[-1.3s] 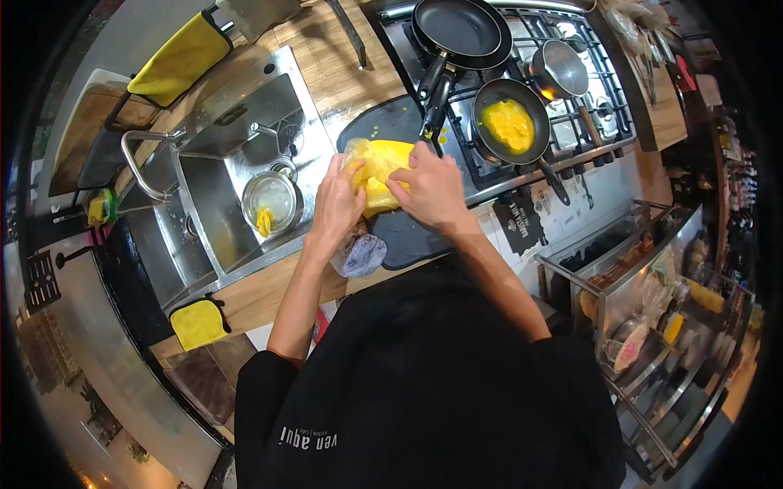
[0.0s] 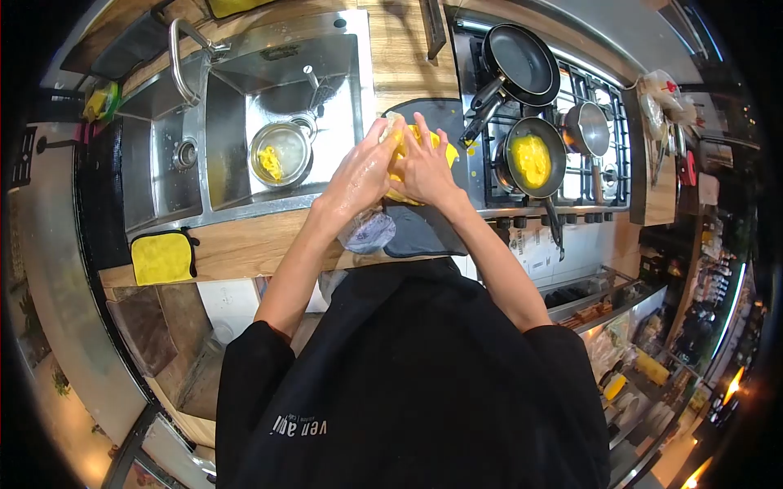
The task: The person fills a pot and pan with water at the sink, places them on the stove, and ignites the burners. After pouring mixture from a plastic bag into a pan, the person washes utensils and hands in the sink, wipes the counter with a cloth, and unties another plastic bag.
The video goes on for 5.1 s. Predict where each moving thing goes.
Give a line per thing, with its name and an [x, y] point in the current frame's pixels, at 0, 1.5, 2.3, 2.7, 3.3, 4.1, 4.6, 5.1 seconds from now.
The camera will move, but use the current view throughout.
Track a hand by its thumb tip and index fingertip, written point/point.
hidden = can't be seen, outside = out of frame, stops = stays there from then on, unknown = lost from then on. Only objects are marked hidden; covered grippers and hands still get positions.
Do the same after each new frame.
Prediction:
large plastic bag of yellow mixture: [414, 159] [421, 168] [457, 152] [535, 126] [554, 209] [551, 194] [560, 188] [562, 185]
left hand: [380, 164]/[402, 118] [434, 134]/[437, 104] [453, 123]/[461, 122] [616, 113]/[609, 100] [578, 161]/[575, 161] [563, 159]/[559, 156] [568, 160]/[564, 158] [570, 165]/[567, 163]
right hand: [399, 177]/[399, 164] [429, 124]/[429, 119] [511, 130]/[521, 85] [462, 173]/[464, 131] [546, 224]/[536, 212] [554, 209]/[542, 204] [564, 200]/[556, 199] [559, 195]/[553, 197]

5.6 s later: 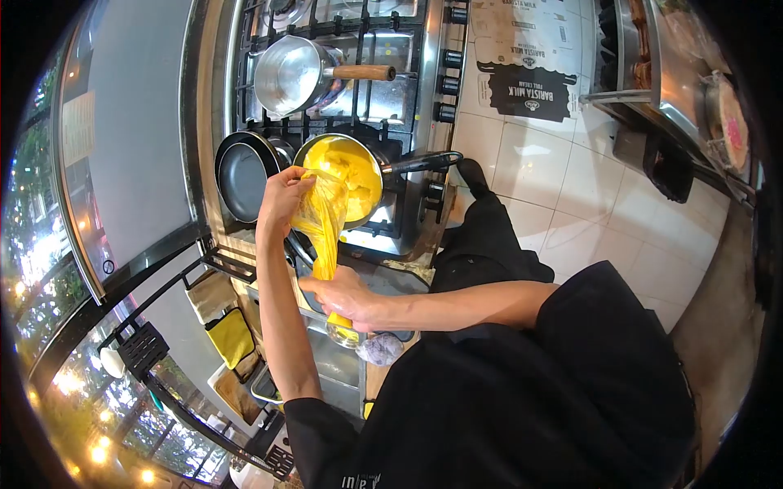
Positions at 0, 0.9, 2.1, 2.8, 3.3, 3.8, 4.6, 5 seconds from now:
large plastic bag of yellow mixture: [324, 224] [313, 214] [323, 187] [306, 278] [336, 341] [334, 341] hidden hidden
left hand: [314, 178]/[315, 179] [298, 179]/[303, 184] [320, 203]/[311, 190] [320, 368]/[317, 366] [344, 335]/[342, 329] [337, 360]/[335, 352] [312, 363]/[310, 355] [313, 354]/[317, 346]
right hand: [302, 287]/[312, 287] [284, 273]/[301, 285] [343, 188]/[345, 194] [301, 278]/[290, 265] [335, 340]/[333, 335] [348, 339]/[336, 331] [318, 375]/[313, 368] [313, 366]/[311, 353]

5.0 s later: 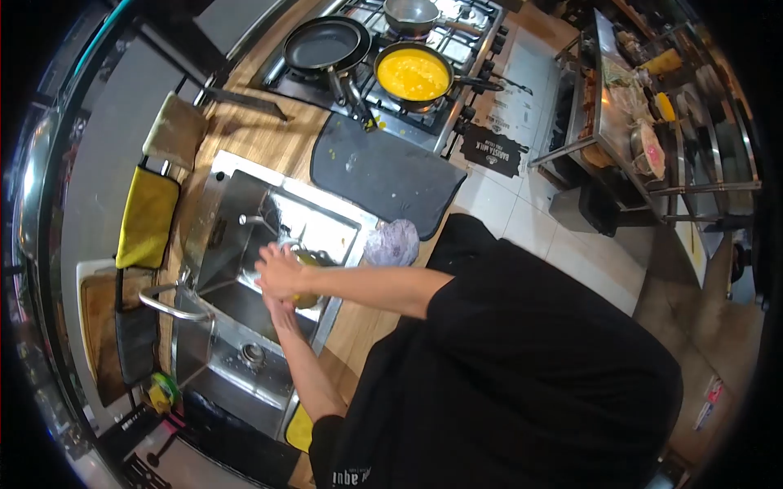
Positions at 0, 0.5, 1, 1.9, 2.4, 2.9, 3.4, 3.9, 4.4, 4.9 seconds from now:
large plastic bag of yellow mixture: hidden [287, 286] hidden hidden [254, 299] hidden hidden hidden hidden hidden
curved chrome faucet: [163, 306] [163, 306] [163, 306] [163, 306] [184, 306] [174, 312] stops
left hand: [267, 265]/[278, 255] [272, 272]/[279, 272] [306, 229]/[317, 222] [263, 285]/[275, 289] [254, 285]/[256, 287] [237, 305]/[236, 293] [218, 312]/[220, 289] [243, 301]/[253, 282] [242, 318]/[248, 300] [229, 320]/[255, 309]
right hand: [259, 286]/[261, 269] [270, 248]/[271, 238] [275, 286]/[274, 275] [268, 247]/[275, 246] [186, 272]/[185, 274] [236, 313]/[228, 300] [216, 314]/[214, 297] [243, 315]/[243, 308] [242, 310]/[243, 302] [240, 298]/[237, 294]

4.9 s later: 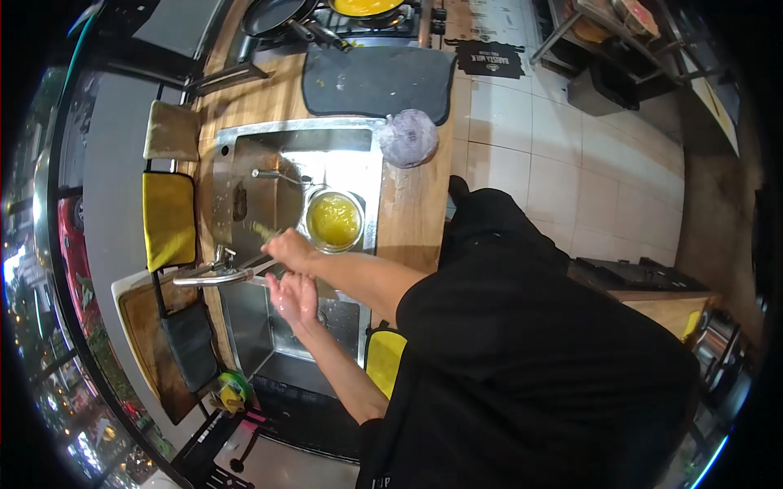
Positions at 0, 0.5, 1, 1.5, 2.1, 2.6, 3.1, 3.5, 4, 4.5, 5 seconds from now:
large plastic bag of yellow mixture: hidden hidden hidden hidden hidden [323, 126] [627, 51] hidden hidden hidden hidden
small steel bowl: [334, 220] [334, 220] [334, 220] [334, 220] [334, 220] [334, 220] [324, 223] [324, 215] [279, 252] [282, 251] [280, 235]
left hand: [267, 276]/[291, 255] [279, 243]/[289, 229] [262, 245]/[271, 229] [259, 270]/[274, 258] [290, 242]/[296, 241] [303, 232]/[310, 236] [317, 236]/[326, 245] [312, 234]/[312, 234] [268, 272]/[264, 269] [282, 277]/[273, 278] [258, 259]/[258, 269]
right hand: [275, 254]/[271, 251] [283, 262]/[291, 255] [276, 266]/[277, 260] [261, 239]/[267, 235] [320, 247]/[312, 222] [332, 140]/[312, 124] [639, 73]/[653, 74] [520, 65]/[516, 55] [286, 253]/[281, 255] [274, 245]/[258, 244] [298, 219]/[294, 210]

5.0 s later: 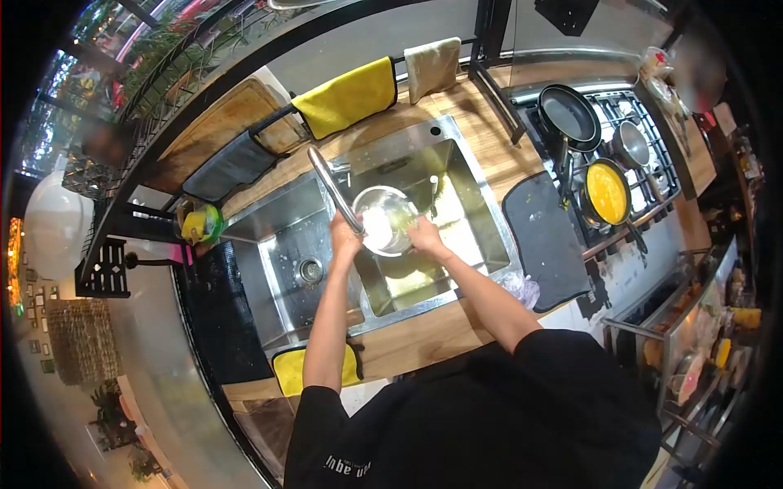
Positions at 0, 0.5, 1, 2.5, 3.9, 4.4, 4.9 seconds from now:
small steel bowl: [385, 220] [376, 227] [396, 225] [363, 227] [209, 1] [233, 7] [233, 7]
metal spoon: [433, 189] [433, 189] [433, 189] [433, 189] [433, 189] [433, 189] [443, 176]
left hand: [362, 216]/[352, 219] [343, 228]/[339, 226] [365, 215]/[373, 217] [327, 230]/[322, 229] [382, 255]/[383, 252] [384, 238]/[387, 239] [395, 229]/[399, 233]
right hand: [409, 232]/[412, 222] [402, 233]/[406, 225] [379, 242]/[378, 223] [392, 256]/[390, 252] outside outside [427, 190]/[456, 166]

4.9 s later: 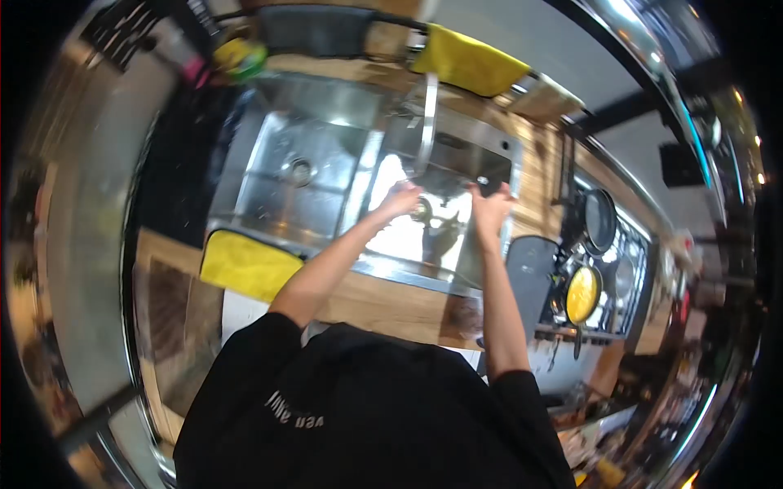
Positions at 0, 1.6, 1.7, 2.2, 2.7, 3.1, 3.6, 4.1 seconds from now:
metal spoon: [483, 183] [475, 270] [527, 281] hidden hidden hidden hidden hidden
curved chrome faucet: [428, 120] [428, 120] [428, 120] [428, 120] [428, 120] [411, 111] [407, 92] [410, 59]
left hand: [419, 194]/[418, 200] [396, 186]/[406, 189] [397, 188]/[399, 188] [421, 186]/[417, 200] [392, 178]/[390, 181] [419, 126]/[431, 108] [412, 125]/[421, 114] [423, 96]/[424, 89]
right hand: [472, 184]/[507, 186] [476, 285]/[484, 273] [526, 303]/[541, 290] [687, 92]/[686, 91] [659, 202]/[660, 193] [491, 321]/[508, 315] [463, 327]/[501, 324] [465, 318]/[497, 303]

